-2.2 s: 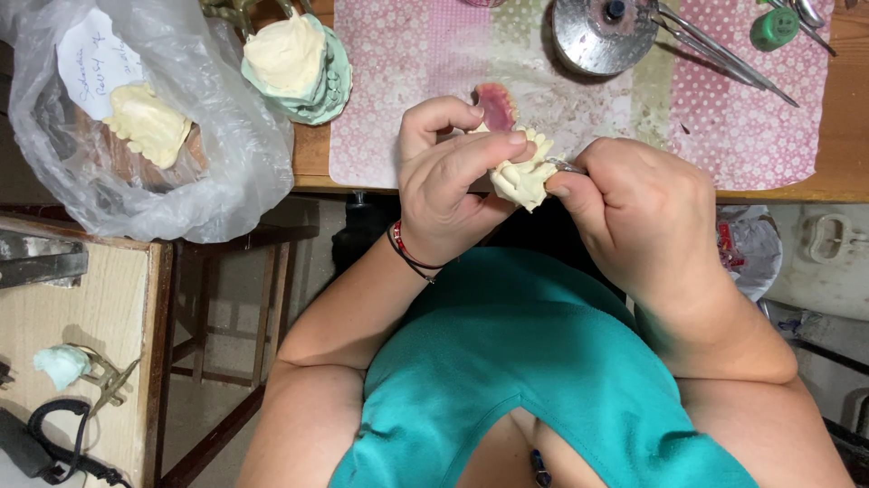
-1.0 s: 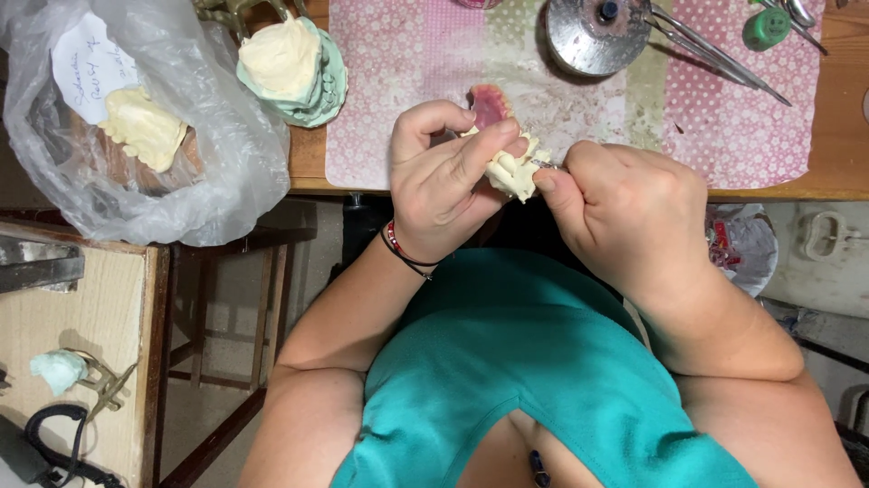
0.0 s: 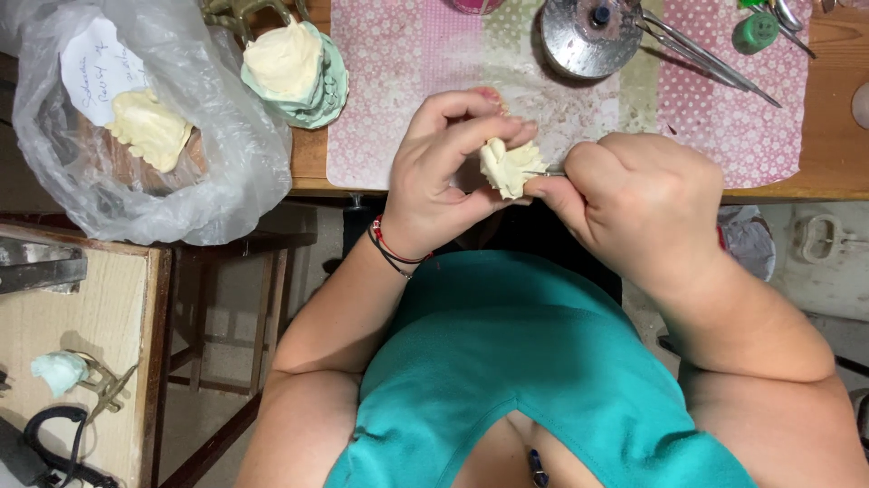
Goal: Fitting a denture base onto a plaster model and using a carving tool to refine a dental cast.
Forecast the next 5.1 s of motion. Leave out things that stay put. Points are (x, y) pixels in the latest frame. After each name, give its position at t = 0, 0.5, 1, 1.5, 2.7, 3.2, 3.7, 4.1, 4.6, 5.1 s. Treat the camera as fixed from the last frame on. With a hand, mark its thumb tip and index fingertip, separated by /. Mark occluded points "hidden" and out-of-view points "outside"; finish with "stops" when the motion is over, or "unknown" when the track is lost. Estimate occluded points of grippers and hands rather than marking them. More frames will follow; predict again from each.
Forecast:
cream plaster lower dental cast: (511, 167) (483, 140) (506, 155) (490, 144) (507, 164) (517, 164) (527, 170) (520, 165) (519, 175) (515, 167)
flat steel carving tool: (551, 174) (598, 149) (594, 147) (594, 136) (574, 152) (578, 160) (601, 157) (601, 158) (575, 164) (563, 154)
left hand: (533, 190)/(517, 123) (509, 176)/(471, 113) (518, 214)/(486, 139) (496, 195)/(474, 114) (538, 206)/(492, 138) (534, 204)/(497, 148) (509, 198)/(506, 152) (518, 203)/(504, 146) (527, 208)/(504, 159) (525, 191)/(499, 152)
right hand: (531, 178)/(604, 196) (550, 159)/(569, 112) (552, 169)/(547, 128) (587, 149)/(575, 123) (549, 183)/(621, 170) (555, 183)/(622, 174) (555, 189)/(633, 170) (562, 189)/(640, 170) (540, 213)/(626, 182) (541, 197)/(615, 173)

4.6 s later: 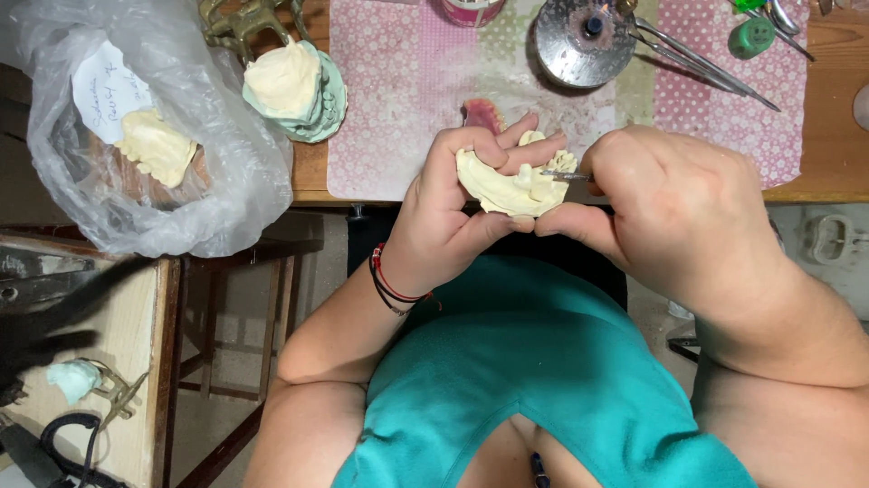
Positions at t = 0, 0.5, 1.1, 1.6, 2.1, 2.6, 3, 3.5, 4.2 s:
flat steel carving tool: (569, 175) (557, 165) (556, 162) (557, 162) (567, 172) (617, 203) (624, 191) (606, 175) (558, 184)
left hand: (518, 221)/(497, 172) (517, 203)/(492, 165) (516, 203)/(493, 164) (517, 203)/(490, 167) (519, 211)/(484, 176) (506, 224)/(478, 193) (491, 230)/(476, 157) (499, 241)/(488, 121) (489, 236)/(468, 141)
right hand: (534, 223)/(620, 191) (536, 207)/(610, 183) (537, 197)/(605, 177) (541, 196)/(606, 179) (540, 198)/(617, 191) (522, 232)/(628, 201) (525, 245)/(627, 194) (523, 234)/(612, 179) (511, 229)/(598, 201)

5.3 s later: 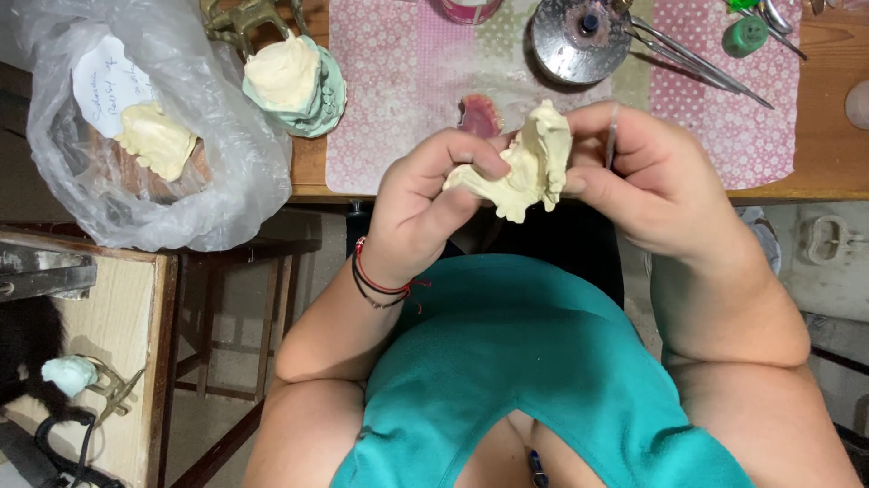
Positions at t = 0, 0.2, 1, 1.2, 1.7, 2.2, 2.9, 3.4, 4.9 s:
cream plaster lower dental cast: (523, 169) (518, 170) (506, 145) (498, 150) (494, 153) (499, 174) (510, 191) (505, 194) (470, 179)
flat steel carving tool: (611, 138) (596, 137) (663, 74) (727, 166) (641, 200) (613, 228) (610, 241) (617, 245) (681, 230)
left hand: (471, 193)/(498, 169) (497, 188)/(490, 148) (487, 164)/(471, 121) (465, 147)/(469, 115) (504, 215)/(468, 118) (520, 235)/(471, 162) (534, 247)/(474, 193) (529, 248)/(469, 199) (446, 190)/(450, 199)
right hand: (563, 177)/(549, 138) (557, 173)/(535, 130) (644, 138)/(659, 115) (768, 142)/(712, 97) (605, 171)/(624, 157) (576, 212)/(597, 196) (578, 187)/(591, 187) (588, 205)/(582, 158) (593, 201)/(599, 186)

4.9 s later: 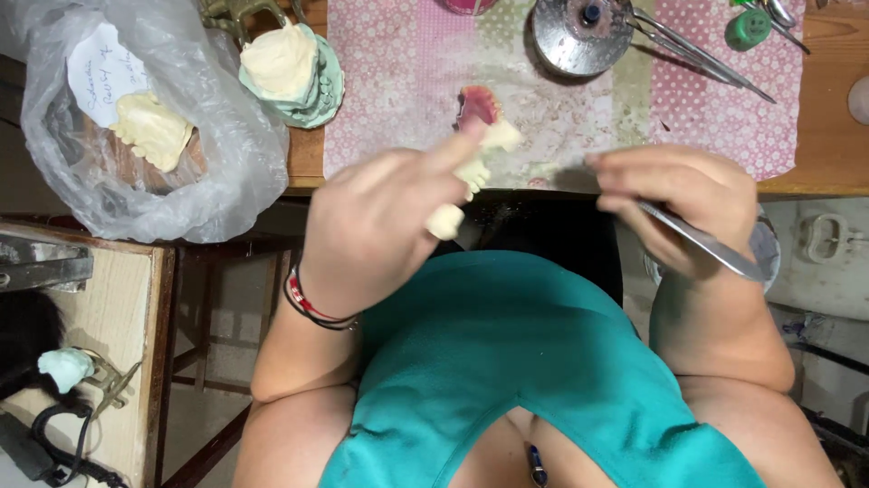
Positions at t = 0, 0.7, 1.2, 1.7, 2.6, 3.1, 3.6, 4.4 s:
cream plaster lower dental cast: (471, 176) (404, 130) (466, 170) (484, 188) (478, 195) (487, 205) (476, 200) (500, 197)
flat steel carving tool: (683, 230) (506, 289) (643, 210) (598, 242) (607, 253) (610, 255) (612, 260) (614, 243)
left hand: (447, 187)/(451, 197) (426, 165)/(382, 120) (461, 197)/(446, 165) (467, 220)/(478, 162) (471, 232)/(477, 148) (469, 240)/(485, 181) (471, 235)/(465, 162) (486, 218)/(495, 179)
right hand: (595, 200)/(601, 186) (474, 294)/(484, 277) (597, 199)/(609, 172) (543, 218)/(561, 219) (560, 238)/(538, 192) (550, 242)/(566, 232) (551, 223)/(583, 236) (552, 207)/(581, 213)

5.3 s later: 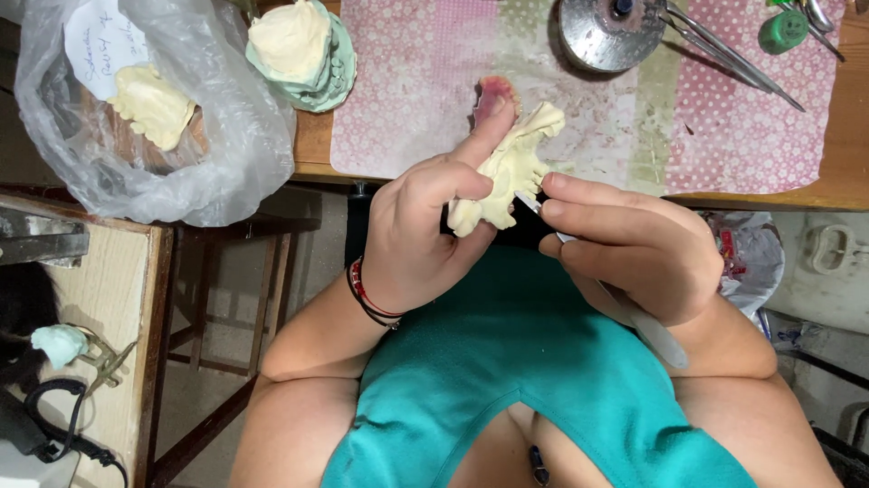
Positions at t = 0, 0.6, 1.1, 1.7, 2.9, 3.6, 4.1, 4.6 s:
cream plaster lower dental cast: (506, 171) (509, 171) (504, 177) (528, 179) (501, 157) (519, 175) (505, 184) (514, 178)
flat steel carving tool: (604, 285) (621, 272) (607, 288) (613, 276) (674, 272) (653, 258) (635, 269) (637, 275)
left hand: (486, 200)/(473, 194) (493, 198)/(480, 189) (507, 198)/(470, 204) (482, 193)/(477, 227) (504, 198)/(471, 163) (499, 208)/(523, 152) (483, 197)/(508, 142) (480, 206)/(523, 188)
right hand: (551, 249)/(556, 257) (549, 240)/(572, 255) (549, 257)/(565, 260) (559, 246)/(580, 248) (612, 239)/(654, 247) (595, 226)/(623, 232) (568, 239)/(600, 239) (564, 249)/(598, 252)

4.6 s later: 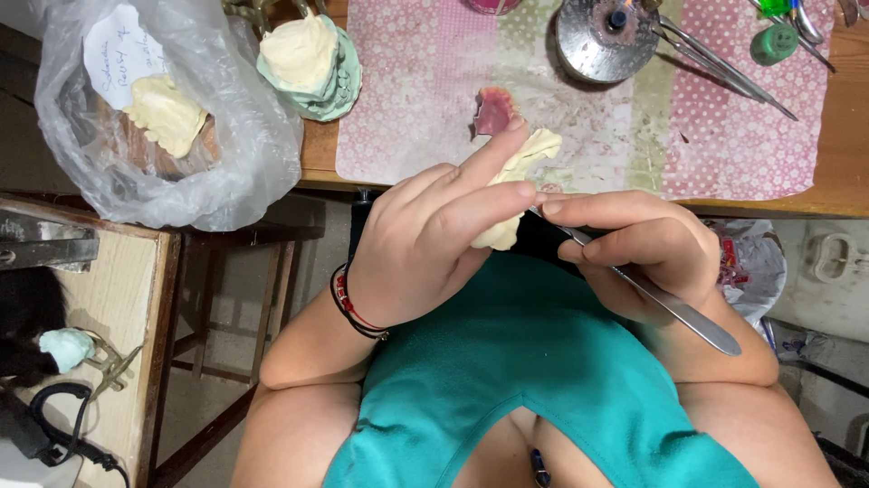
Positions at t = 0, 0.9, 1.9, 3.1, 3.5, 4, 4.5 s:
flat steel carving tool: (633, 277) (612, 277) (598, 287) (659, 315) (625, 298) (618, 294) (615, 285)
left hand: (481, 210)/(522, 192) (494, 225)/(500, 205) (512, 211)/(542, 187) (515, 226)/(498, 120) (520, 243)/(512, 121) (521, 236)/(512, 136) (530, 235)/(497, 132)
right hand: (562, 252)/(595, 255) (553, 235)/(558, 247) (553, 262)/(550, 229) (610, 293)/(594, 256) (581, 284)/(611, 272) (570, 279)/(598, 263) (566, 263)/(588, 255)

